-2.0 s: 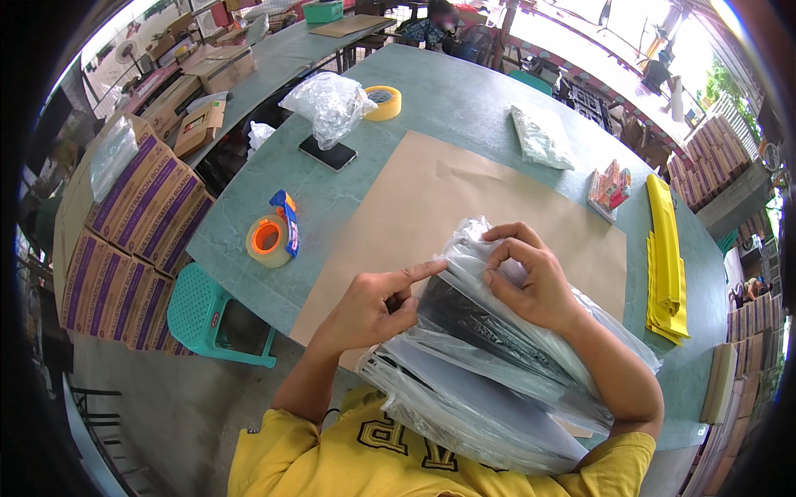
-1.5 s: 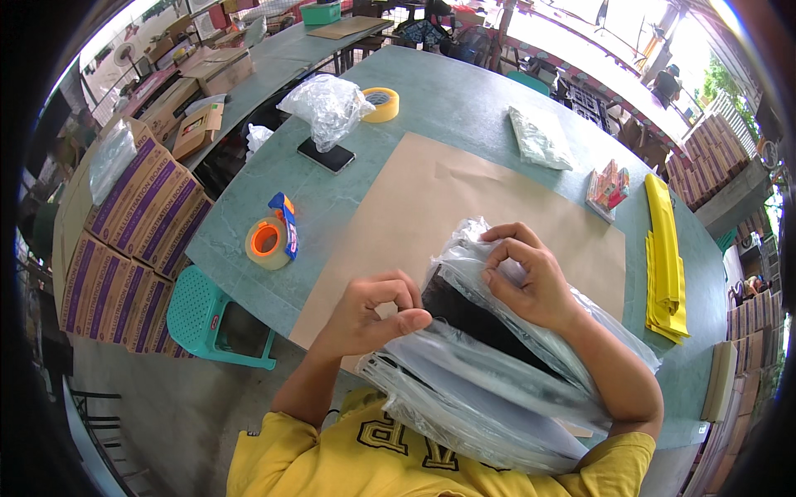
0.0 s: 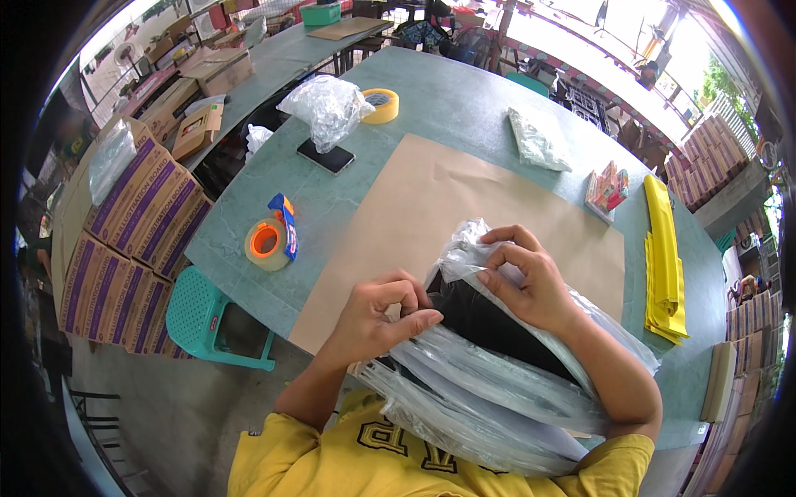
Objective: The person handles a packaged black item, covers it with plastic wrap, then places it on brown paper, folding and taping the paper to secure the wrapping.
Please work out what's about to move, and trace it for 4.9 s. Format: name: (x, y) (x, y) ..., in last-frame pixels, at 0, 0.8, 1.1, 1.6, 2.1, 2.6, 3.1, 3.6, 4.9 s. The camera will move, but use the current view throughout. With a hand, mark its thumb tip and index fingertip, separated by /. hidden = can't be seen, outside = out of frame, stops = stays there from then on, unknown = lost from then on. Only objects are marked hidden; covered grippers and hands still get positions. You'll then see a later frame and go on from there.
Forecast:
left hand: (424, 312)/(412, 310) (427, 314)/(433, 264) (425, 311)/(425, 274) (431, 315)/(435, 263) (427, 311)/(423, 279) (432, 312)/(435, 264) (427, 317)/(433, 266) (429, 318)/(437, 265) (427, 326)/(422, 271)
right hand: (480, 280)/(490, 274) (472, 312)/(468, 299) (476, 308)/(473, 295) (482, 287)/(485, 260) (483, 284)/(488, 259) (473, 294)/(482, 255) (471, 301)/(480, 255) (479, 283)/(486, 276) (474, 305)/(482, 279)

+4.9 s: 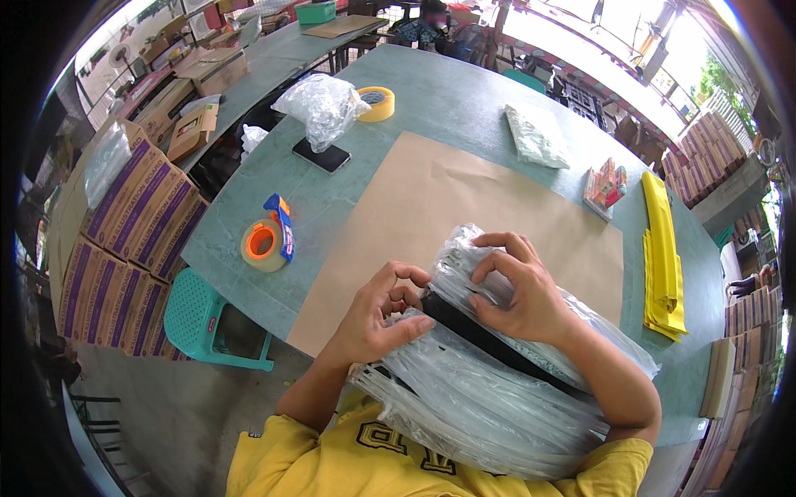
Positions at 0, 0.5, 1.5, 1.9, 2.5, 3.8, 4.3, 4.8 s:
left hand: (426, 328)/(420, 272) (422, 329)/(417, 286) (418, 326)/(431, 295) (425, 322)/(429, 279) (418, 328)/(411, 304) (428, 328)/(432, 263) (426, 329)/(431, 270) (422, 331)/(425, 272)
right hand: (474, 306)/(481, 280) (466, 312)/(482, 279) (472, 307)/(483, 277) (475, 289)/(485, 279) (482, 276)/(488, 271) (477, 287)/(492, 272) (475, 291)/(492, 271) (472, 307)/(487, 269)

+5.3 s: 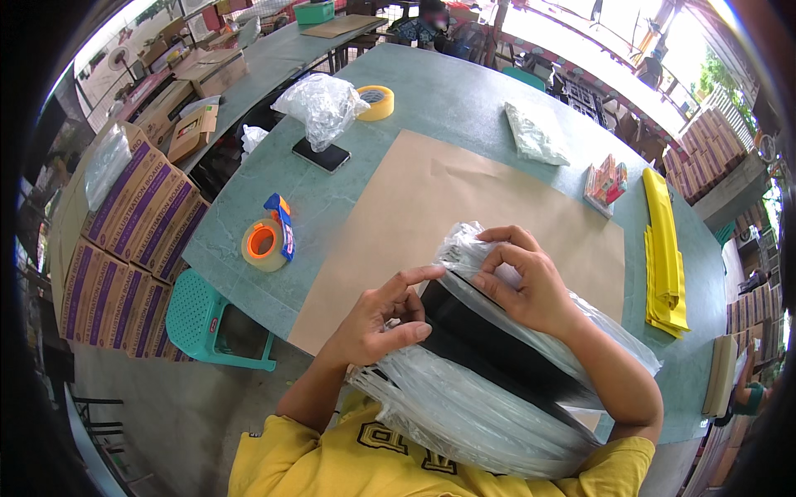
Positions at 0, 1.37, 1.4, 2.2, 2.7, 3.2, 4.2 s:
left hand: (423, 332)/(435, 275) (418, 317)/(427, 268) (418, 317)/(426, 268) (415, 317)/(415, 287) (416, 320)/(423, 267) (414, 318)/(428, 278) (419, 324)/(426, 280)
right hand: (474, 290)/(486, 275) (473, 318)/(471, 306) (473, 318)/(471, 306) (474, 308)/(474, 296) (471, 309)/(470, 298) (471, 309)/(471, 295) (481, 284)/(481, 269)

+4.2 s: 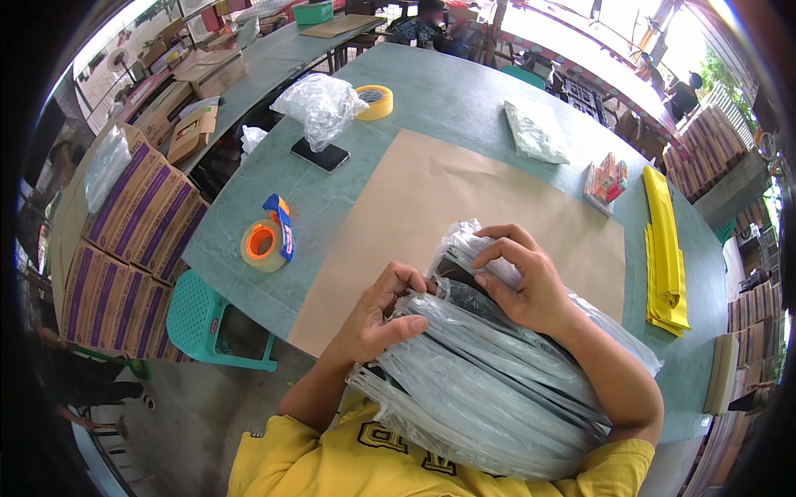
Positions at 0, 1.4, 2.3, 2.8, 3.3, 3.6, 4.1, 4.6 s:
stack of black sheets in clear plastic sleeves: (491, 357) (494, 356) (494, 352) (494, 352) (494, 352) (494, 352) (496, 350) (505, 345)
left hand: (417, 324)/(424, 279) (424, 307)/(438, 256) (430, 302)/(442, 247) (425, 304)/(431, 268) (431, 299)/(445, 244) (426, 296)/(442, 254) (427, 280)/(436, 247) (406, 262)/(420, 240)
right hand: (480, 284)/(479, 268) (481, 274)/(483, 262) (486, 270)/(485, 251) (485, 270)/(486, 248) (490, 261)/(493, 235) (485, 263)/(493, 229) (479, 243)/(489, 210) (476, 213)/(486, 208)

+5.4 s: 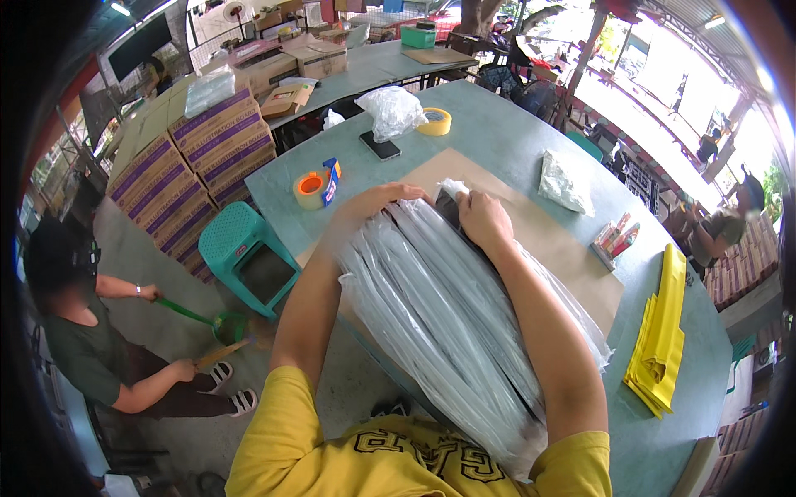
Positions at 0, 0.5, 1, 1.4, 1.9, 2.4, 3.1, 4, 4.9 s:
left hand: (413, 200)/(425, 205) (433, 206)/(440, 183) (431, 206)/(439, 182) (429, 208)/(442, 185) (427, 208)/(434, 188) (428, 202)/(426, 184) (429, 202)/(429, 195) (429, 201)/(429, 188) (424, 203)/(432, 186)

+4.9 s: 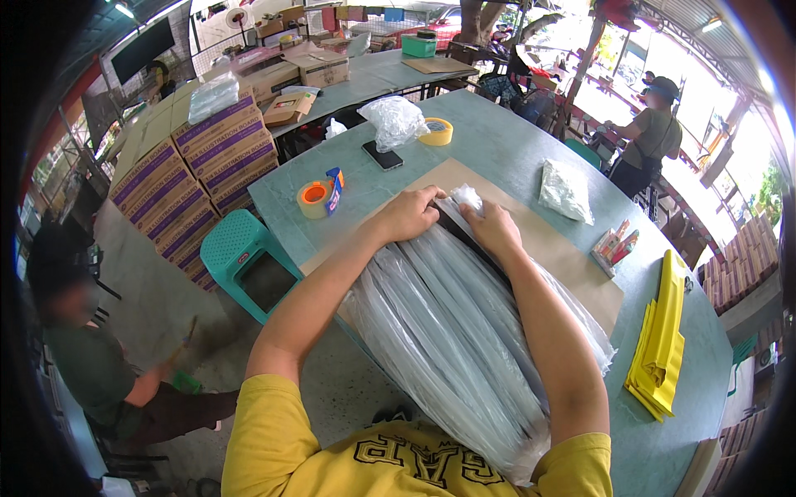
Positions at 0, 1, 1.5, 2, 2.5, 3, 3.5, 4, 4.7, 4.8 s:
right hand: (461, 206)/(477, 208) (464, 208)/(478, 208) (461, 228)/(477, 209) (459, 213)/(475, 210) (462, 210)/(472, 211) (464, 208)/(474, 211) (465, 224)/(478, 199) (458, 218)/(477, 198) (468, 210)/(471, 200) (475, 210)/(480, 201)

